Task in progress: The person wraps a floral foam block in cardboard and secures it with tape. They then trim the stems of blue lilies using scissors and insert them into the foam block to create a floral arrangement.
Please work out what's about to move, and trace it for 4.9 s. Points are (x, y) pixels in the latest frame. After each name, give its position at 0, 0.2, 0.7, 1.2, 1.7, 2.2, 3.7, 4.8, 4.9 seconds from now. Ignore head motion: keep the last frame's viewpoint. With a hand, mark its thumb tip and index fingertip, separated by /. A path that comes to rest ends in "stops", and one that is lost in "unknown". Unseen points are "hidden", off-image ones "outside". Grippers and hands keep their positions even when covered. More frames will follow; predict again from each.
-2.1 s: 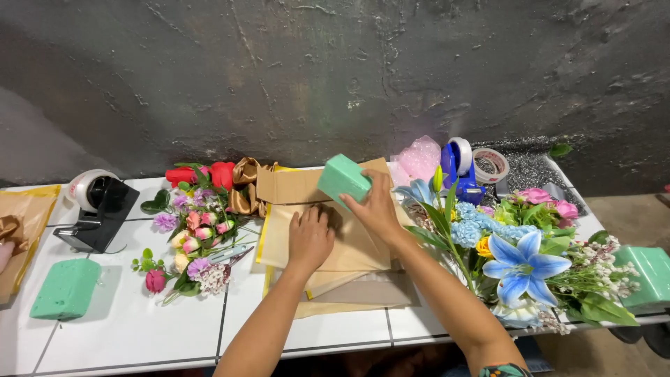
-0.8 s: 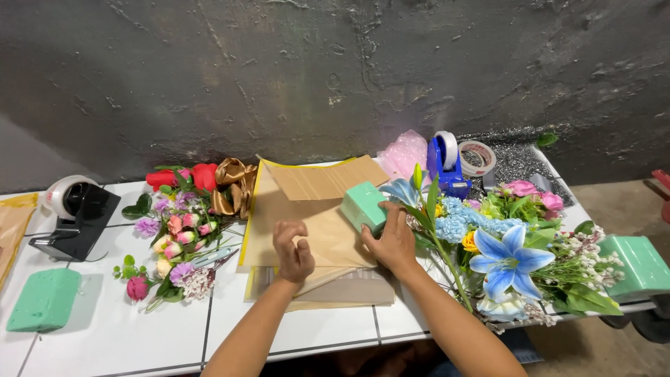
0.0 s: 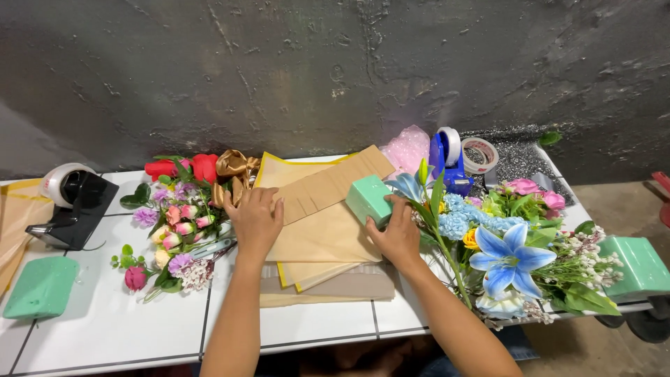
green floral foam block: (371, 201) (370, 201) (371, 203) (412, 200) (410, 184) (347, 215) (344, 244) (339, 240) (338, 240)
brown cardboard strip: (325, 188) (325, 187) (324, 203) (354, 208) (355, 183) (353, 186) (354, 197) (341, 199) (339, 200)
left hand: (280, 199)/(277, 191) (286, 210)/(281, 194) (292, 222)/(278, 209) (298, 235)/(293, 211) (318, 230)/(315, 208) (292, 217)/(290, 189) (331, 268)/(341, 216) (330, 239)/(334, 218) (330, 238)/(334, 221)
right hand: (371, 221)/(388, 200) (371, 222)/(389, 201) (372, 222)/(390, 201) (399, 203)/(421, 193) (407, 203)/(431, 197) (357, 238)/(368, 213) (366, 211)/(377, 193) (357, 245)/(361, 251) (352, 257)/(359, 254)

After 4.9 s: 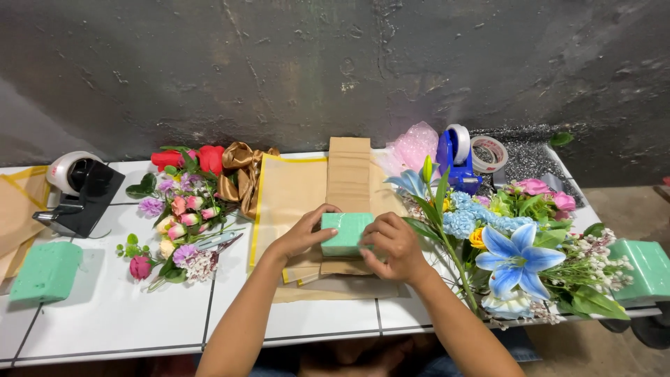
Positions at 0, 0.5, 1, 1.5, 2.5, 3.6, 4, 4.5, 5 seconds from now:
brown cardboard strip: (349, 193) (349, 189) (349, 188) (349, 181) (350, 226) (345, 220) (346, 223) (353, 223) (354, 217)
left hand: (338, 232)/(342, 215) (342, 231)/(346, 212) (337, 264)/(339, 225) (341, 263)/(337, 225) (343, 250)/(343, 208) (332, 210)/(338, 197) (315, 216)/(337, 201) (343, 231)/(336, 216) (344, 230)/(339, 222)
right hand: (360, 250)/(367, 248) (354, 250)/(359, 239) (368, 234)/(367, 228) (360, 194)/(366, 200) (358, 239)/(364, 206) (354, 248)/(355, 209) (351, 250)/(355, 209) (360, 236)/(362, 202) (364, 233)/(364, 206)

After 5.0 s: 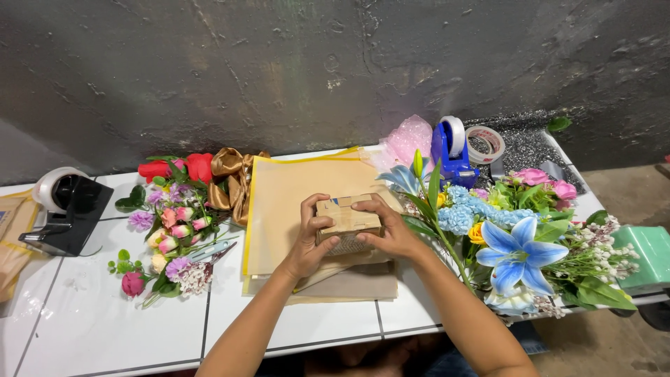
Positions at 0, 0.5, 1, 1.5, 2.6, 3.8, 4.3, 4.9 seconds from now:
brown cardboard strip: (348, 222) (350, 216) (341, 202) (343, 201) (346, 222) (342, 214) stops
left hand: (338, 236)/(332, 227) (341, 236)/(330, 228) (347, 232)/(338, 230) (346, 231)/(338, 228) (332, 219)/(333, 209) (327, 215)/(327, 205) stops
right hand: (359, 237)/(358, 208) (363, 236)/(361, 205) (349, 227)/(348, 219) (347, 227)/(345, 221) (354, 220)/(356, 202) (472, 151)/(475, 155) (481, 144)/(485, 144) (458, 155)/(464, 163)

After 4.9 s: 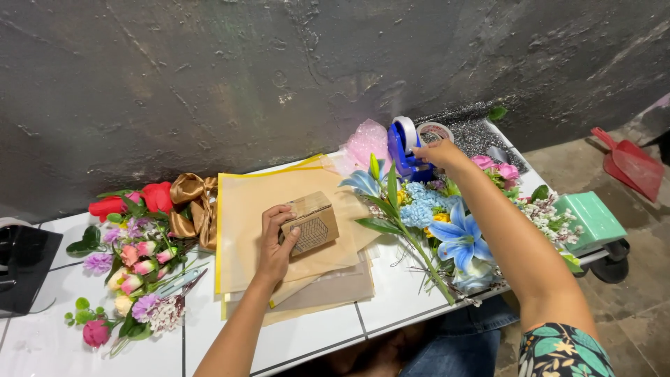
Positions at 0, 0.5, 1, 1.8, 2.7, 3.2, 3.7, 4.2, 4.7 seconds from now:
left hand: (296, 227)/(296, 218) (296, 227)/(295, 217) (296, 229)/(294, 218) (316, 246)/(312, 237) (316, 249)/(312, 240) (311, 250)/(308, 240) stops
right hand: (413, 152)/(419, 160) (428, 163)/(432, 172) (424, 182)/(424, 187) (362, 221)/(365, 198) (334, 232)/(325, 224) (335, 239)/(324, 225) (330, 236)/(326, 230) (331, 241)/(318, 219) (385, 185)/(387, 162)

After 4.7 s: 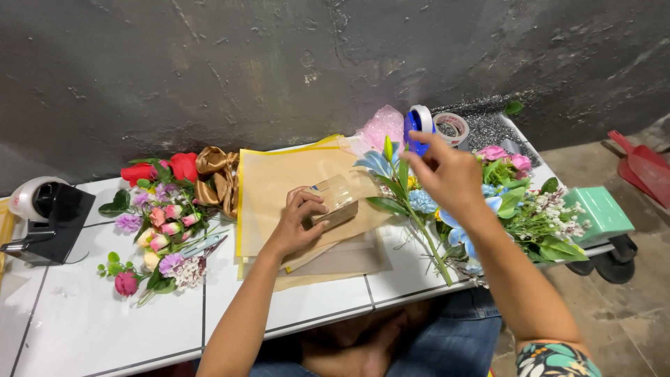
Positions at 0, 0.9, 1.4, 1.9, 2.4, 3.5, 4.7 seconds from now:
left hand: (328, 224)/(326, 213) (330, 223)/(326, 211) (332, 222)/(327, 211) (331, 222)/(327, 211) (329, 224)/(318, 199) (327, 223)/(333, 204) (336, 218)/(332, 205)
right hand: (404, 159)/(408, 137) (442, 130)/(445, 137) (442, 164)/(443, 171) (459, 144)/(458, 153) (349, 208)/(356, 194) (337, 216)/(345, 217) (346, 207)/(340, 192)

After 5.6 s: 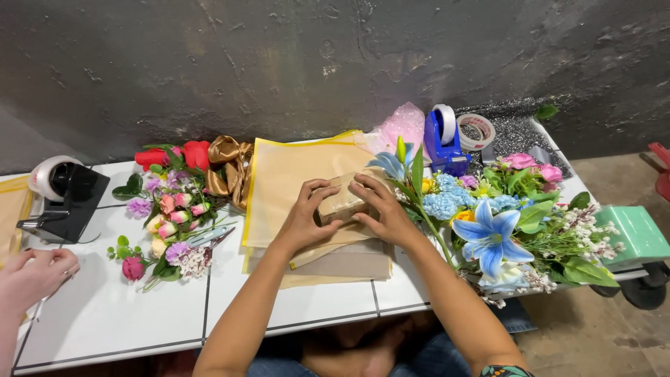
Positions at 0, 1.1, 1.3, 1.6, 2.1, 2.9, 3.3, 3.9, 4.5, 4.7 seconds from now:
green floral foam block: hidden hidden hidden (326, 195) (319, 183) (354, 190) (339, 191) (335, 184) (326, 180) (320, 171)
brown cardboard strip: (342, 198) (341, 198) (341, 194) (345, 192) (340, 201) (335, 202) (330, 211) (333, 207) (327, 202) (320, 195)
left hand: (339, 226)/(337, 191) (337, 226)/(327, 174) (340, 233)/(310, 172) (345, 222)/(306, 187) (318, 203)/(319, 175) (347, 227)/(326, 175) (344, 217)/(322, 170) (334, 209)/(308, 168) (333, 205)/(304, 166) (317, 195)/(308, 167)
right hand: (353, 216)/(348, 181) (352, 211)/(348, 183) (357, 204)/(353, 181) (361, 201)/(357, 182) (350, 226)/(356, 176) (345, 223)/(353, 185) (339, 219)/(336, 193) (349, 218)/(362, 175) (355, 210)/(355, 196) (351, 211)/(348, 203)

